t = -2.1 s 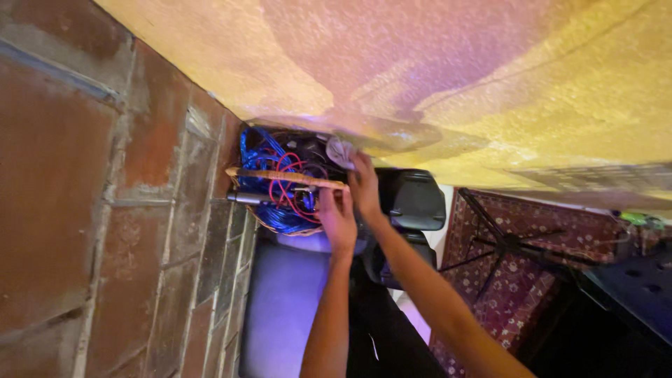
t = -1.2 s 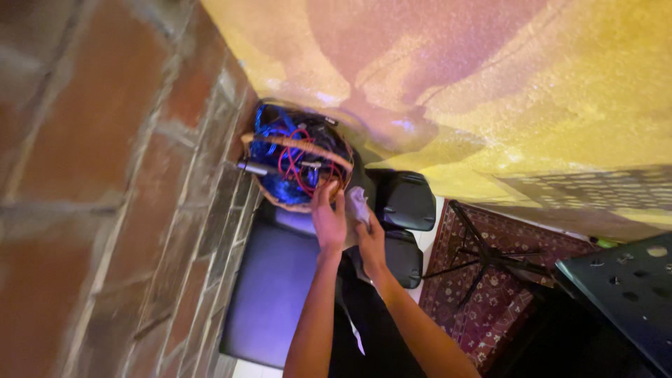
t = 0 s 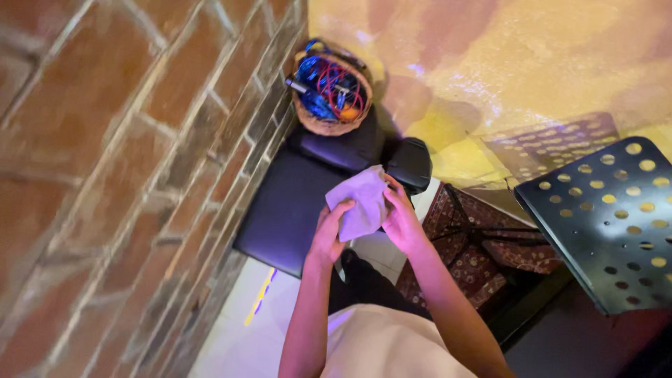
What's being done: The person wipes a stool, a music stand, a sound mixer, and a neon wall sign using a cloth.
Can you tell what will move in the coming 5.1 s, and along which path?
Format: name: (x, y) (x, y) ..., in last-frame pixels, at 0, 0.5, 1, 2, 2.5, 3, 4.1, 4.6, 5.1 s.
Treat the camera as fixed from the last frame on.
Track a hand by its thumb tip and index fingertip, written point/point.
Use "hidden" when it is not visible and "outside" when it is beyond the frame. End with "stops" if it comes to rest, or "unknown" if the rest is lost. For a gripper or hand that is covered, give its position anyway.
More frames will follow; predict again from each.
light grey cleaning cloth: (359, 202) (340, 227) (282, 269) (165, 349) outside outside outside outside outside
left hand: (350, 204)/(350, 194) (329, 229)/(323, 217) (269, 276)/(266, 266) (150, 362)/(143, 355) outside outside outside outside outside
right hand: (389, 192)/(385, 178) (348, 221)/(354, 194) (294, 262)/(301, 243) (180, 336)/(182, 303) (144, 371)/(137, 340) outside outside outside outside

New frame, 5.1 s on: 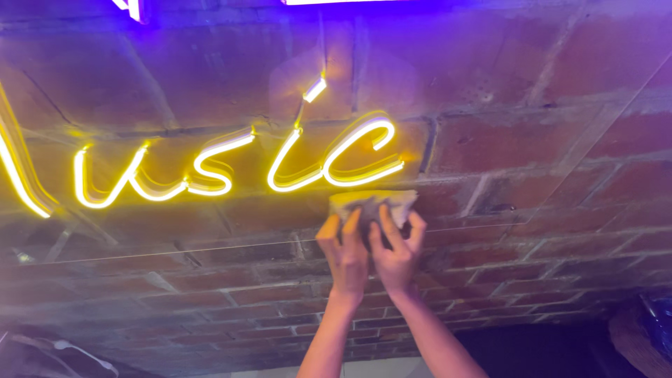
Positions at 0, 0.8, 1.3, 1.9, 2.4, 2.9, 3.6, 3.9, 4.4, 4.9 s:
light grey cleaning cloth: (372, 206) (376, 199) (346, 203) (338, 205) (289, 205) (350, 204) (292, 206) (292, 211) (248, 214) (228, 217)
left hand: (359, 231)/(357, 212) (366, 219)/(364, 201) (326, 228)/(327, 209) (318, 230)/(316, 210) (273, 228)/(268, 207) (326, 232)/(329, 208) (276, 231)/(269, 212) (276, 235)/(270, 215) (240, 237)/(229, 221) (227, 239)/(214, 223)
right hand: (375, 224)/(384, 207) (387, 219)/(395, 200) (356, 220)/(366, 204) (349, 220)/(357, 205) (300, 219)/(306, 202) (355, 218)/(366, 204) (303, 225)/(310, 211) (300, 226)/(307, 214) (266, 231)/(262, 217) (251, 232)/(248, 219)

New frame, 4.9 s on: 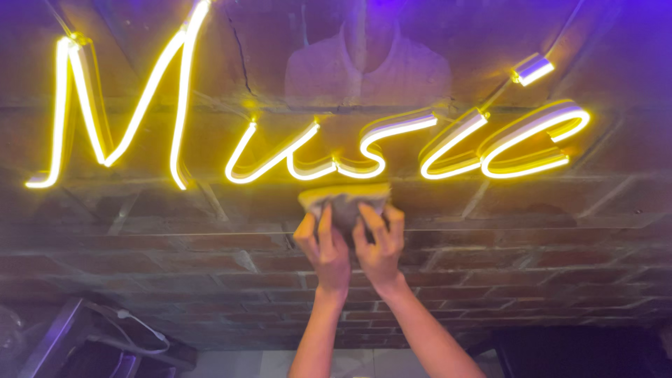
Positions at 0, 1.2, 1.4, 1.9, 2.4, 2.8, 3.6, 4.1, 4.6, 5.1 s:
light grey cleaning cloth: (344, 202) (339, 183) (303, 193) (315, 193) (300, 219) (286, 206) (199, 209) (236, 208) (200, 212) (183, 203)
left hand: (337, 224)/(332, 207) (314, 209)/(311, 192) (293, 215)/(283, 200) (294, 219)/(293, 200) (284, 240)/(281, 225) (271, 229)/(266, 211) (195, 229)/(182, 215) (220, 231)/(215, 213) (189, 232)/(181, 214) (174, 226)/(164, 208)
right hand: (366, 219)/(371, 205) (353, 199)/(360, 190) (324, 207)/(320, 198) (329, 212)/(329, 200) (314, 232)/(313, 223) (299, 220)/(297, 210) (217, 227)/(207, 215) (243, 224)/(245, 215) (209, 226)/(206, 216) (194, 222)/(188, 211)

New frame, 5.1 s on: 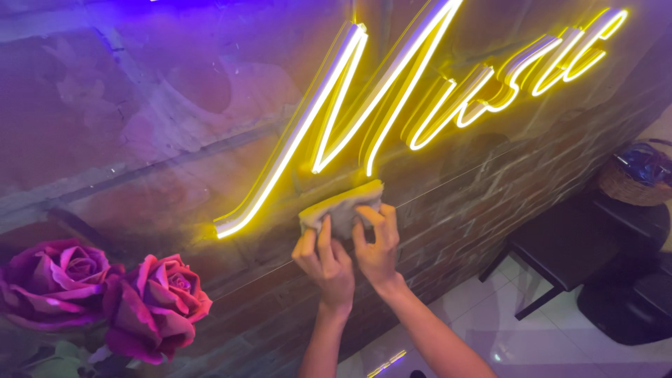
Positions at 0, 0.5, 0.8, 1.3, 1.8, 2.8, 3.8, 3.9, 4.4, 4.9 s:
light grey cleaning cloth: (342, 208) (359, 197) (304, 236) (366, 214) (419, 221) (516, 262) (459, 236) (455, 229) (480, 186) (501, 158)
left hand: (333, 238)/(331, 219) (346, 230)/(346, 208) (299, 258)/(291, 245) (355, 243)/(352, 226) (413, 244)/(370, 228) (509, 254)/(506, 244) (453, 239)/(442, 226) (448, 234)/(436, 220) (469, 195)/(452, 178) (491, 166)/(474, 150)
right hand: (358, 221)/(362, 208) (370, 212)/(377, 198) (325, 242)/(322, 232) (380, 221)/(384, 209) (441, 226)/(448, 214) (536, 261)/(531, 249) (481, 236)/(486, 225) (476, 229)/(482, 217) (497, 184)/(514, 162) (516, 156)/(532, 136)

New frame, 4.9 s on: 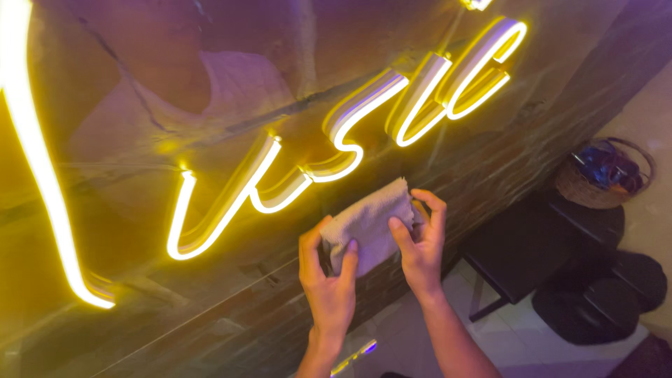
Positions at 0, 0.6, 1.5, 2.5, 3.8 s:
light grey cleaning cloth: (370, 225) (433, 190) (582, 67) outside outside
left hand: (353, 239)/(330, 217) (416, 203)/(395, 185) (540, 110)/(569, 80) (579, 14)/outside outside
right hand: (393, 219)/(415, 191) (454, 184)/(470, 158) (603, 74)/(604, 67) outside (604, 2)/outside

